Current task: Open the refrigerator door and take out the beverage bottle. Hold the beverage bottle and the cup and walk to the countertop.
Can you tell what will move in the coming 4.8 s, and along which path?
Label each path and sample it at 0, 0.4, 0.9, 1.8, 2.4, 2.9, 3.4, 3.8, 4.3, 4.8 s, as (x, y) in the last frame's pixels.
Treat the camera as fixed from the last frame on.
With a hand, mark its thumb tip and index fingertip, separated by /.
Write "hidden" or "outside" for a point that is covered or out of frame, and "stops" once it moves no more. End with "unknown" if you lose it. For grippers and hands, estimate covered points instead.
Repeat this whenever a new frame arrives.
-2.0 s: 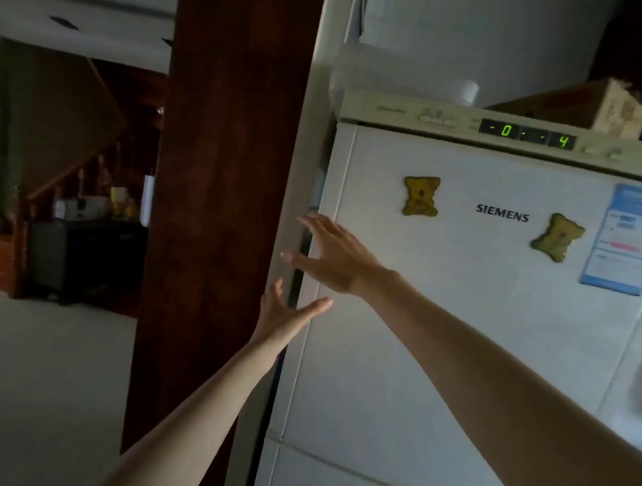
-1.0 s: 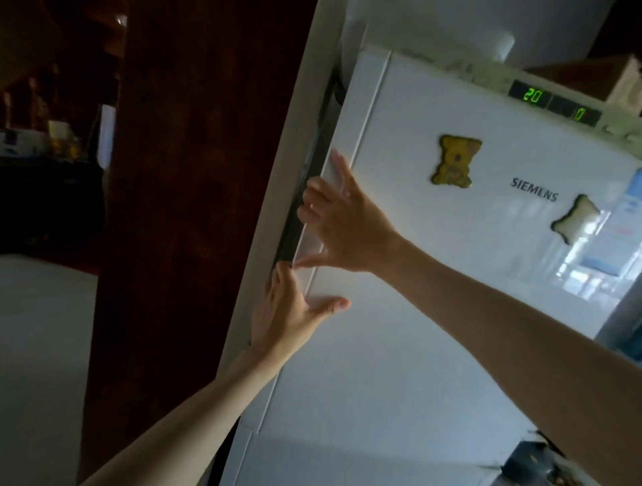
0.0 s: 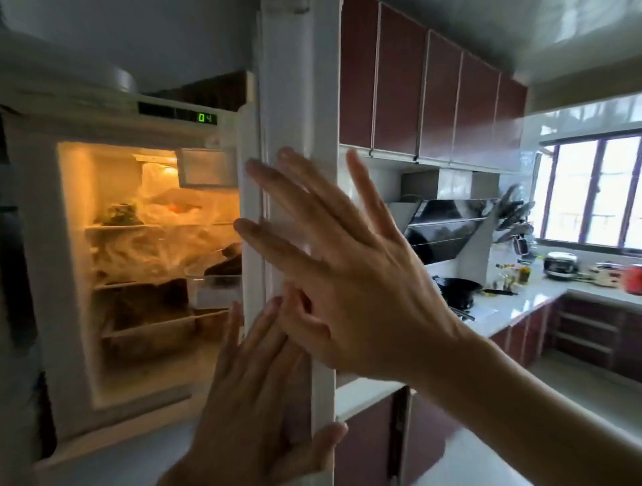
white upper refrigerator door: (286, 291) (399, 291) (398, 295) (389, 281) (407, 287) (299, 282) (177, 309) (176, 278) (167, 265) (167, 265)
small clear beverage bottle: hidden (283, 353) (310, 342) (356, 323) outside (545, 364) (290, 343) (211, 317) (178, 305) (245, 331)
white bottle cap: hidden (280, 318) (306, 307) (349, 290) (437, 295) (534, 301) (278, 298) (196, 285) (165, 284) (237, 310)
left hand: (338, 395)/(305, 297) (485, 394)/(480, 316) (334, 335)/(324, 296) (365, 333)/(365, 298) outside (438, 343)/(448, 248) (148, 320)/(154, 223) (88, 296)/(99, 217) (115, 287)/(112, 223) (269, 358)/(260, 330)
right hand: (279, 286)/(254, 215) (426, 239)/(463, 149) (497, 232)/(544, 181) (498, 230)/(541, 187) (634, 334)/(631, 315) (504, 335)/(490, 323) (291, 332)/(291, 320) (208, 317)/(225, 300) (181, 313)/(196, 296) (247, 338)/(264, 324)

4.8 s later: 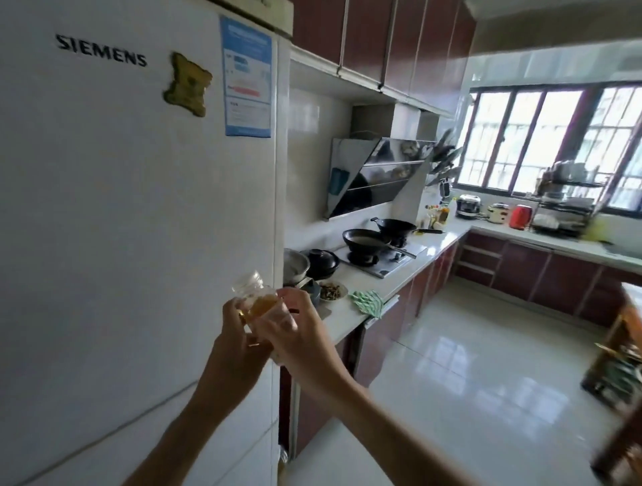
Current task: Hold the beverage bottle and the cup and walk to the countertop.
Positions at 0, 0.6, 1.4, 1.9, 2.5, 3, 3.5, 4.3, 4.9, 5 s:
small clear beverage bottle: (263, 313) (462, 354) (612, 348) outside outside outside outside (552, 298) (460, 321) (451, 323)
white bottle cap: (248, 285) (462, 325) (620, 334) outside outside outside outside (544, 288) (449, 311) (440, 313)
white mug: outside outside outside outside outside outside outside (561, 294) (458, 300) (442, 300)
left hand: (280, 337)/(257, 301) (478, 369)/(462, 341) (624, 357)/(616, 342) outside outside outside outside (563, 302)/(544, 293) (466, 322)/(452, 313) (456, 325)/(444, 315)
right hand: (254, 318)/(270, 295) (509, 383)/(506, 383) outside outside outside outside outside (564, 303)/(570, 307) (460, 307)/(459, 307) (444, 308)/(444, 308)

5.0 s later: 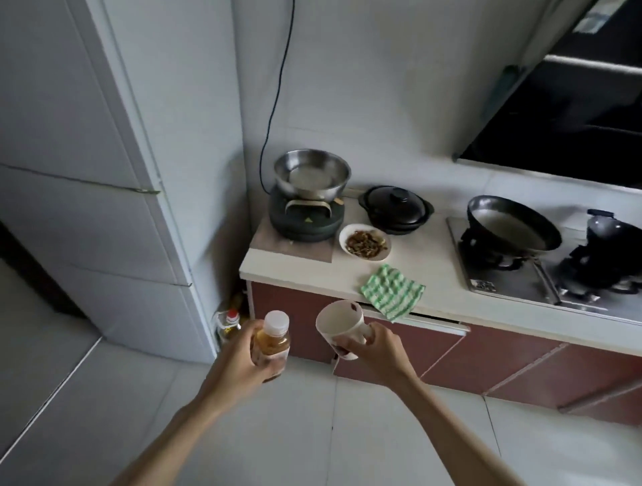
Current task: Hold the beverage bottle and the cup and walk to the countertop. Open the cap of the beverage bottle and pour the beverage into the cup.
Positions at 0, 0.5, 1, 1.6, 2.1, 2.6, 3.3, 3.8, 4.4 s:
small clear beverage bottle: (271, 351) (262, 285) (276, 251) (281, 251) (283, 252) hidden hidden hidden hidden
white bottle cap: (276, 322) (262, 268) (275, 244) (282, 247) (284, 248) hidden hidden (280, 237) (280, 239)
white mug: (342, 326) (306, 265) (311, 254) (318, 257) (319, 244) stops
left hand: (286, 365)/(275, 330) (272, 290)/(262, 273) (287, 257)/(277, 244) (289, 255)/(282, 246) (288, 258)/(286, 246) (285, 262)/(282, 257) (285, 257)/(283, 246) stops
right hand: (336, 340)/(361, 347) (303, 270)/(318, 276) (316, 256)/(324, 266) (318, 260)/(322, 274) (286, 243)/(294, 236) (283, 242)/(284, 233) (271, 232)/(284, 224) (276, 238)/(276, 230) (276, 239)/(275, 230)

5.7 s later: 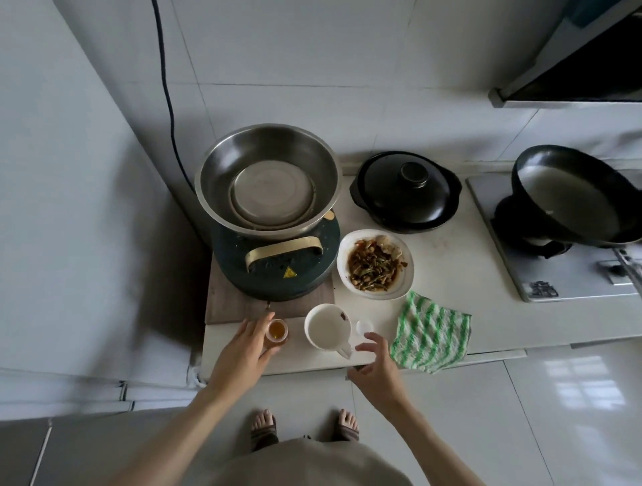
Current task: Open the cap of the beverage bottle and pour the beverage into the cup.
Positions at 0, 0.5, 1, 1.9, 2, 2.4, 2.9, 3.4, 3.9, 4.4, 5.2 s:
small clear beverage bottle: (273, 336) (279, 328) (279, 324) (279, 323) (280, 322) (279, 321) (277, 319) (276, 316) stops
left hand: (281, 352)/(271, 315) (277, 351)/(278, 306) (270, 338)/(291, 296) (280, 324)/(294, 297) (279, 325)/(293, 297) (280, 323)/(294, 294) (275, 325)/(292, 294) stops
right hand: (350, 375)/(362, 338) (325, 359)/(351, 317) (319, 355)/(344, 316) (319, 354)/(344, 318) (319, 354)/(344, 317) (320, 354)/(346, 318) (318, 355)/(345, 318) (317, 356)/(344, 318) (316, 353)/(348, 311) stops

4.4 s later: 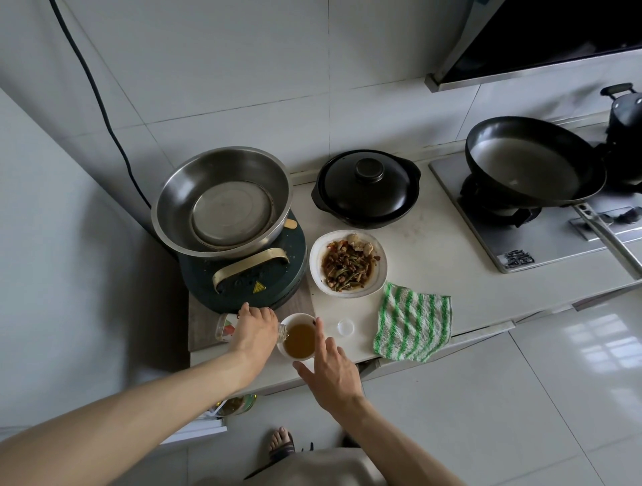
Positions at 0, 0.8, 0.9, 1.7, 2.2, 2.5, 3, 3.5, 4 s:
small clear beverage bottle: (248, 330) (248, 328) (247, 328) (243, 330) (257, 345) (247, 352) (248, 356) (246, 355) hidden
white bottle cap: (345, 328) (345, 328) (345, 328) (345, 328) (345, 328) (345, 328) (343, 314) (239, 347) hidden
left hand: (248, 335)/(265, 301) (248, 335)/(264, 303) (248, 336)/(263, 305) (246, 338)/(263, 304) (264, 363)/(259, 327) (262, 364)/(250, 337) (256, 368)/(241, 338) (258, 368)/(243, 338) (258, 372)/(247, 340)
right hand: (295, 361)/(321, 315) (295, 360)/(321, 314) (295, 360)/(321, 315) (297, 360)/(321, 314) (305, 371)/(324, 319) (342, 342)/(344, 314) (330, 317)/(337, 308) (233, 356)/(236, 339) (229, 350)/(240, 338)

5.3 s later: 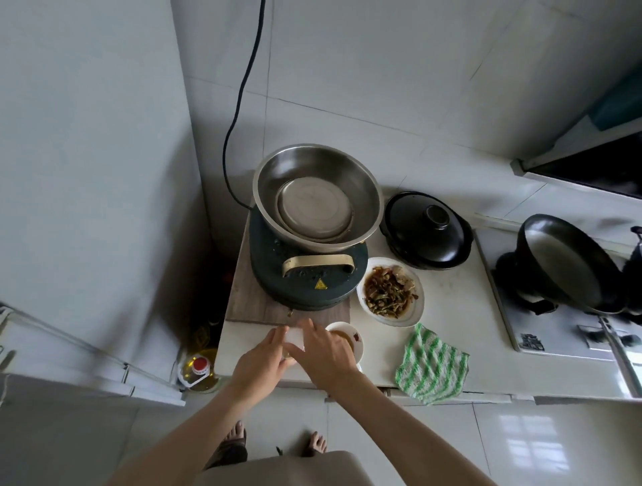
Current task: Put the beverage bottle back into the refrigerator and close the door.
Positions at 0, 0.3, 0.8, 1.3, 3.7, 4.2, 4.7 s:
small clear beverage bottle: (288, 348) (276, 342) outside hidden hidden hidden hidden
white bottle cap: (294, 338) (280, 329) (76, 476) hidden hidden hidden hidden
left hand: (294, 364)/(287, 331) (283, 356)/(273, 326) outside/(58, 462) unknown
right hand: (300, 364)/(290, 331) (319, 352)/(327, 342) (183, 428)/(177, 401) unknown

